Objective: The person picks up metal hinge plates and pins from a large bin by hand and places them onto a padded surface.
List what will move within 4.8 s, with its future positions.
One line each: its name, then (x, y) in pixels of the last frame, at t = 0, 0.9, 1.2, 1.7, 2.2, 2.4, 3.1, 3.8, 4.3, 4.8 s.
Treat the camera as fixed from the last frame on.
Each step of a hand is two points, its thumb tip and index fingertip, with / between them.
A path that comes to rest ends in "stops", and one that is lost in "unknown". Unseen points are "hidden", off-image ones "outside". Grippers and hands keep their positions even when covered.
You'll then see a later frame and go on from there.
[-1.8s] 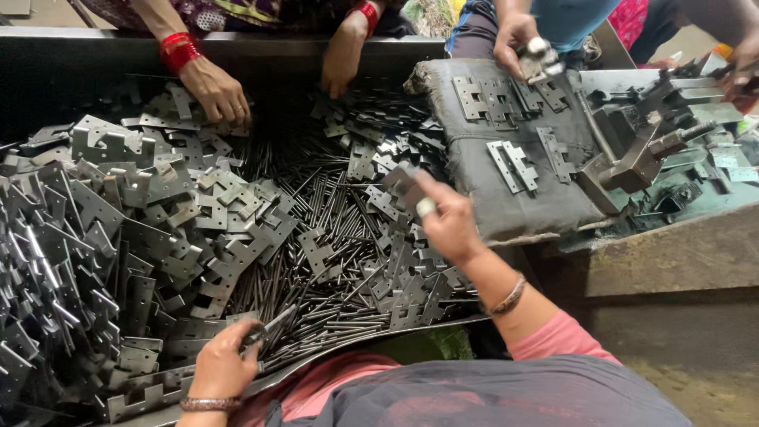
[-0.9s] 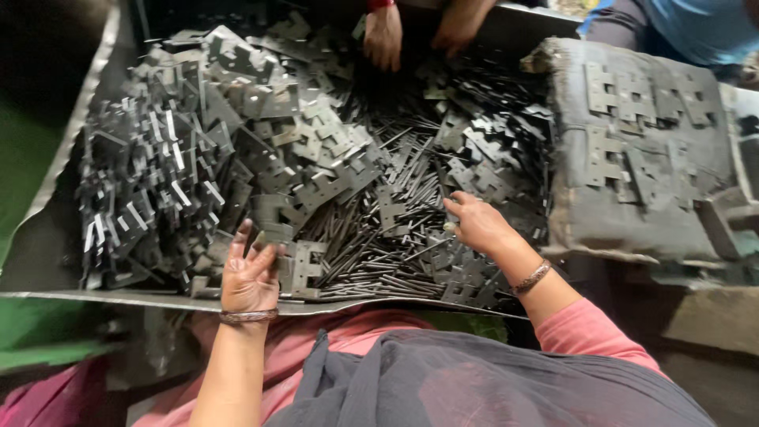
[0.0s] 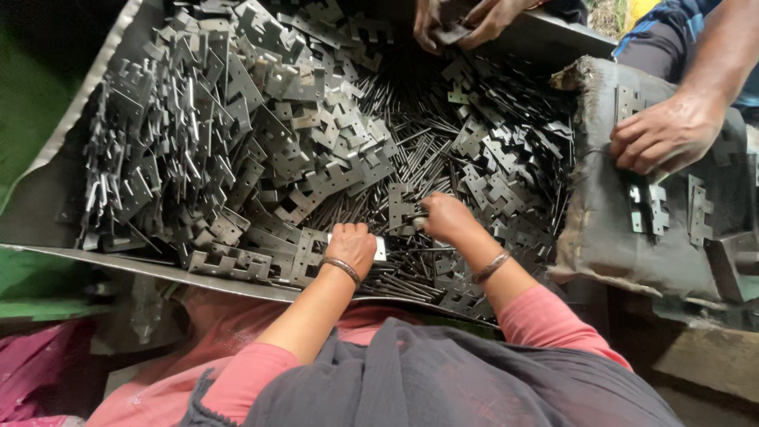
notched steel hinge plate: (362, 247) (360, 242) (329, 238) (311, 236) (358, 267) (346, 259) (356, 257) (652, 176) (635, 170) (635, 170)
notched steel hinge plate: hidden (465, 252) (466, 239) (480, 229) (358, 260) (398, 203) (371, 262) (661, 183) (649, 174) (649, 174)
notched steel hinge plate: hidden hidden hidden hidden hidden hidden hidden hidden (330, 250) (284, 235)
steel hinge pin: hidden hidden (348, 250) (326, 223) (352, 245) (349, 237) (366, 247) hidden hidden hidden
left hand: (362, 245)/(360, 244) (358, 243)/(357, 236) (346, 250)/(353, 237) (348, 255)/(342, 217) (345, 243)/(355, 223) (356, 248)/(348, 242) (363, 242)/(369, 226) (326, 266)/(326, 227) (337, 255)/(327, 239) (258, 206)/(293, 205)
right hand: (421, 221)/(425, 204) (464, 268)/(469, 256) (470, 251)/(470, 237) (491, 235)/(485, 211) (379, 257)/(372, 248) (419, 213)/(423, 198) (392, 250)/(388, 237) (640, 195)/(669, 160) (520, 198)/(526, 180) (401, 200)/(405, 177)

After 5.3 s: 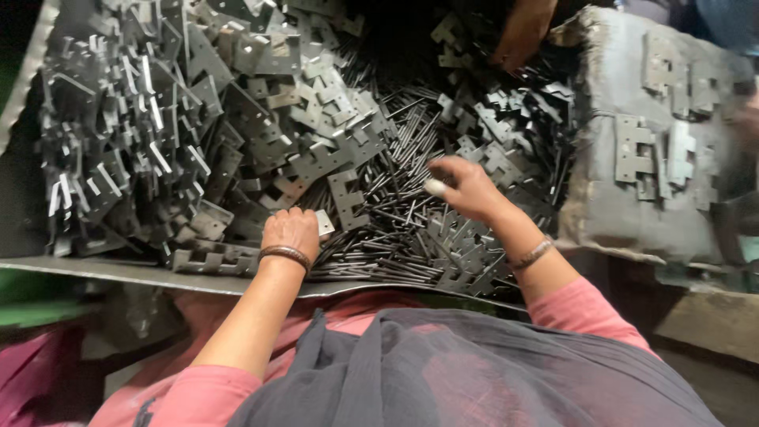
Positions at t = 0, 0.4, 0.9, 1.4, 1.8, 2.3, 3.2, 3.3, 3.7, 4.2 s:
notched steel hinge plate: (311, 223) (297, 213) (277, 239) (278, 236) (277, 234) (276, 236) (279, 238) (279, 235) (240, 228) (228, 249)
bunch of steel hinge plates: hidden (454, 226) (454, 226) (454, 226) (451, 224) (452, 225) (445, 191) (432, 176) stops
small steel hinge plate: hidden hidden hidden hidden hidden hidden (415, 213) (392, 220) stops
left hand: (309, 227)/(304, 223) (288, 224)/(287, 218) (286, 239)/(271, 237) (287, 237)/(273, 236) (286, 237)/(271, 237) (285, 240)/(273, 236) (289, 238)/(275, 235) (289, 237)/(276, 234) (279, 230)/(277, 218) (216, 225)/(233, 217)
right hand: (431, 183)/(431, 160) (480, 269)/(458, 239) (474, 272)/(455, 236) (473, 268)/(449, 231) (470, 271)/(450, 240) (473, 281)/(453, 252) (463, 203)/(460, 186) (463, 208)/(467, 177) (457, 205)/(462, 185) (399, 227)/(404, 195)

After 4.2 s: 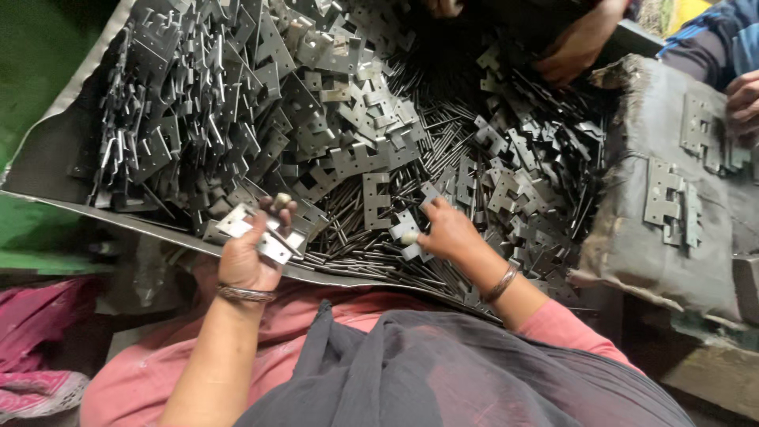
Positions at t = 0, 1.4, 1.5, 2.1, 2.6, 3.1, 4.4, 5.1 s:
notched steel hinge plate: (259, 235) (739, 217) outside (736, 236) hidden hidden hidden hidden
small steel hinge plate: (410, 235) (739, 225) outside (743, 240) hidden hidden hidden hidden
notched steel hinge plate: hidden hidden hidden (374, 226) (317, 196) (365, 241) (445, 219) (715, 243)
small steel hinge plate: hidden hidden hidden hidden (436, 206) (449, 237) (454, 227) (721, 249)
steel hinge pin: (282, 241) (740, 204) outside hidden hidden hidden hidden hidden
left hand: (249, 210)/(266, 205) (358, 245)/(390, 226) (356, 250)/(371, 229) (377, 226)/(379, 216) (321, 178)/(336, 174) (363, 241)/(361, 238) (305, 165)/(295, 150) (342, 227)/(347, 219)
right hand: (418, 239)/(427, 208) (724, 218)/(752, 194) (751, 234)/outside (487, 219)/(490, 196) (430, 226)/(423, 184) (463, 247)/(449, 235) (459, 246)/(454, 211) (709, 238)/(719, 213)

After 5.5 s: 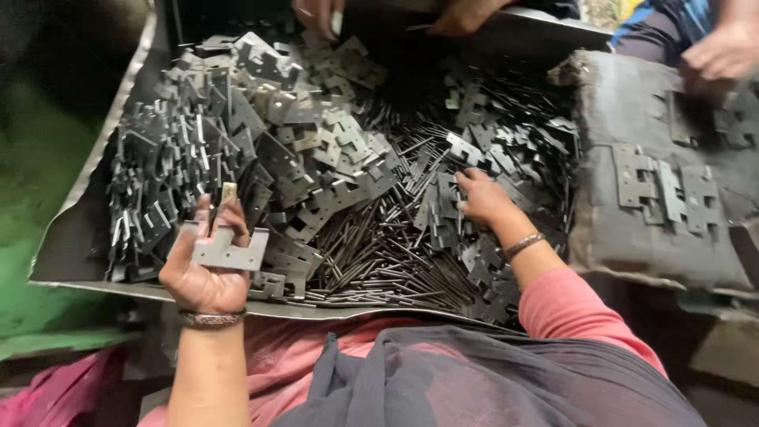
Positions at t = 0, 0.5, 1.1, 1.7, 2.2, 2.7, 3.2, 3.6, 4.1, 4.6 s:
notched steel hinge plate: (230, 250) (319, 264) (311, 260) (287, 267) (360, 282) (429, 234) (661, 159) (642, 177) hidden hidden
small steel hinge plate: hidden (470, 202) (424, 262) (408, 246) (367, 284) (436, 246) (666, 166) (654, 181) hidden hidden
notched steel hinge plate: hidden hidden hidden hidden hidden hidden (298, 245) (324, 246) (251, 250) (355, 265)
small steel hinge plate: hidden hidden hidden hidden hidden hidden hidden hidden (506, 188) (460, 226)
steel hinge pin: hidden hidden hidden (301, 269) (361, 274) (424, 251) (657, 147) hidden hidden hidden
left hand: (162, 229)/(196, 198) (326, 268)/(321, 262) (315, 261)/(316, 259) (270, 247)/(285, 242) (330, 248)/(372, 253) (284, 283)/(293, 272) (306, 249)/(290, 237) (330, 248)/(318, 248) (220, 236)/(246, 215) (351, 264)/(350, 264)
right hand: (457, 204)/(454, 174) (465, 225)/(463, 189) (447, 261)/(440, 248) (419, 258)/(414, 252) (375, 309)/(354, 281) (457, 250)/(443, 223) (662, 190)/(678, 149) (480, 202)/(480, 177) (499, 202)/(500, 186) (491, 214)/(472, 220)

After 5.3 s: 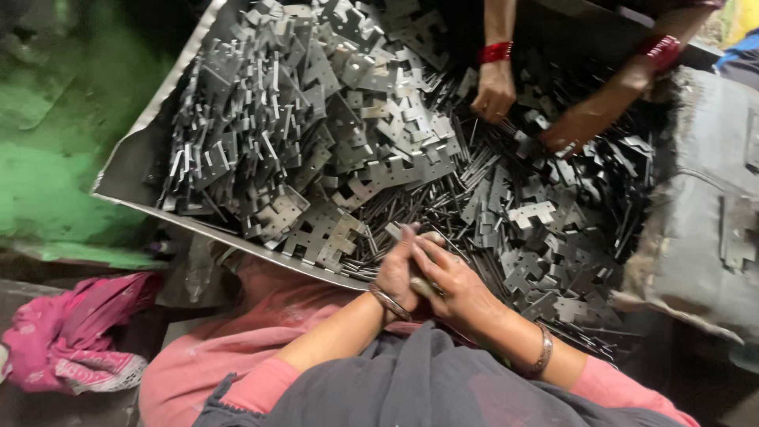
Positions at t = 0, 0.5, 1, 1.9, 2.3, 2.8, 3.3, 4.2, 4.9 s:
notched steel hinge plate: (407, 243) (704, 194) (750, 226) hidden hidden hidden hidden hidden hidden
small steel hinge plate: (417, 251) (712, 202) outside hidden hidden hidden hidden hidden hidden
notched steel hinge plate: hidden (360, 243) (370, 241) (357, 233) (389, 213) (416, 241) outside (746, 231) (746, 231)
small steel hinge plate: hidden hidden hidden (514, 251) (515, 232) (422, 249) outside outside outside
brownish steel hinge plate: hidden hidden hidden hidden hidden hidden hidden (395, 221) (398, 246)
left hand: (404, 227)/(423, 227) (350, 252)/(340, 224) (368, 237)/(366, 225) (359, 233)/(361, 233) (392, 231)/(399, 223) (404, 219)/(427, 217) (381, 220)/(402, 187) (383, 218)/(384, 222) (378, 275)/(388, 217)
right hand: (420, 283)/(416, 250) (701, 225)/(714, 196) (638, 206)/(630, 195) (517, 266)/(497, 234) (520, 241)/(510, 208) (425, 271)/(423, 232) outside (488, 193)/(498, 161) (485, 186)/(513, 167)

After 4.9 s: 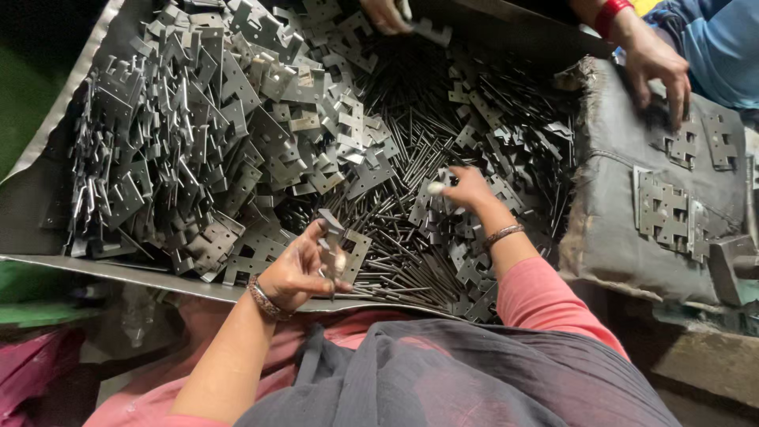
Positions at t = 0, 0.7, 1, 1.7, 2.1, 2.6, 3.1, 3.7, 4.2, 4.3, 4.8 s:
notched steel hinge plate: (331, 237) (302, 219) (311, 249) (279, 236) (306, 256) (337, 254) (428, 223) (674, 191) (654, 202) stops
small steel hinge plate: (441, 192) (441, 213) (437, 222) (426, 223) (424, 222) (347, 260) (436, 230) (677, 198) (663, 205) stops
notched steel hinge plate: hidden hidden hidden hidden hidden hidden hidden (355, 266) (269, 204) (294, 193) (343, 240)
small steel hinge plate: hidden hidden hidden hidden hidden hidden hidden (422, 249) (417, 238) (420, 240) (441, 238)
steel hinge pin: hidden hidden hidden (301, 238) (311, 237) (346, 245) (504, 212) (673, 176) hidden hidden hidden
left hand: (330, 289)/(336, 228) (311, 222)/(305, 218) (325, 257)/(330, 254) (276, 207)/(284, 211) (324, 239)/(329, 223) (309, 243)/(344, 228) (362, 278)/(383, 229) (364, 272)/(369, 255) (295, 226)/(288, 172) (322, 212)/(331, 176) (336, 252)/(338, 242)
right hand: (434, 186)/(459, 165) (443, 234)/(434, 204) (441, 235)/(430, 215) (439, 233)/(432, 217) (446, 221)/(442, 210) (368, 301)/(355, 269) (447, 236)/(435, 212) (663, 213)/(681, 187) (428, 255)/(435, 232) (432, 254)/(434, 234) (450, 242)/(449, 226)

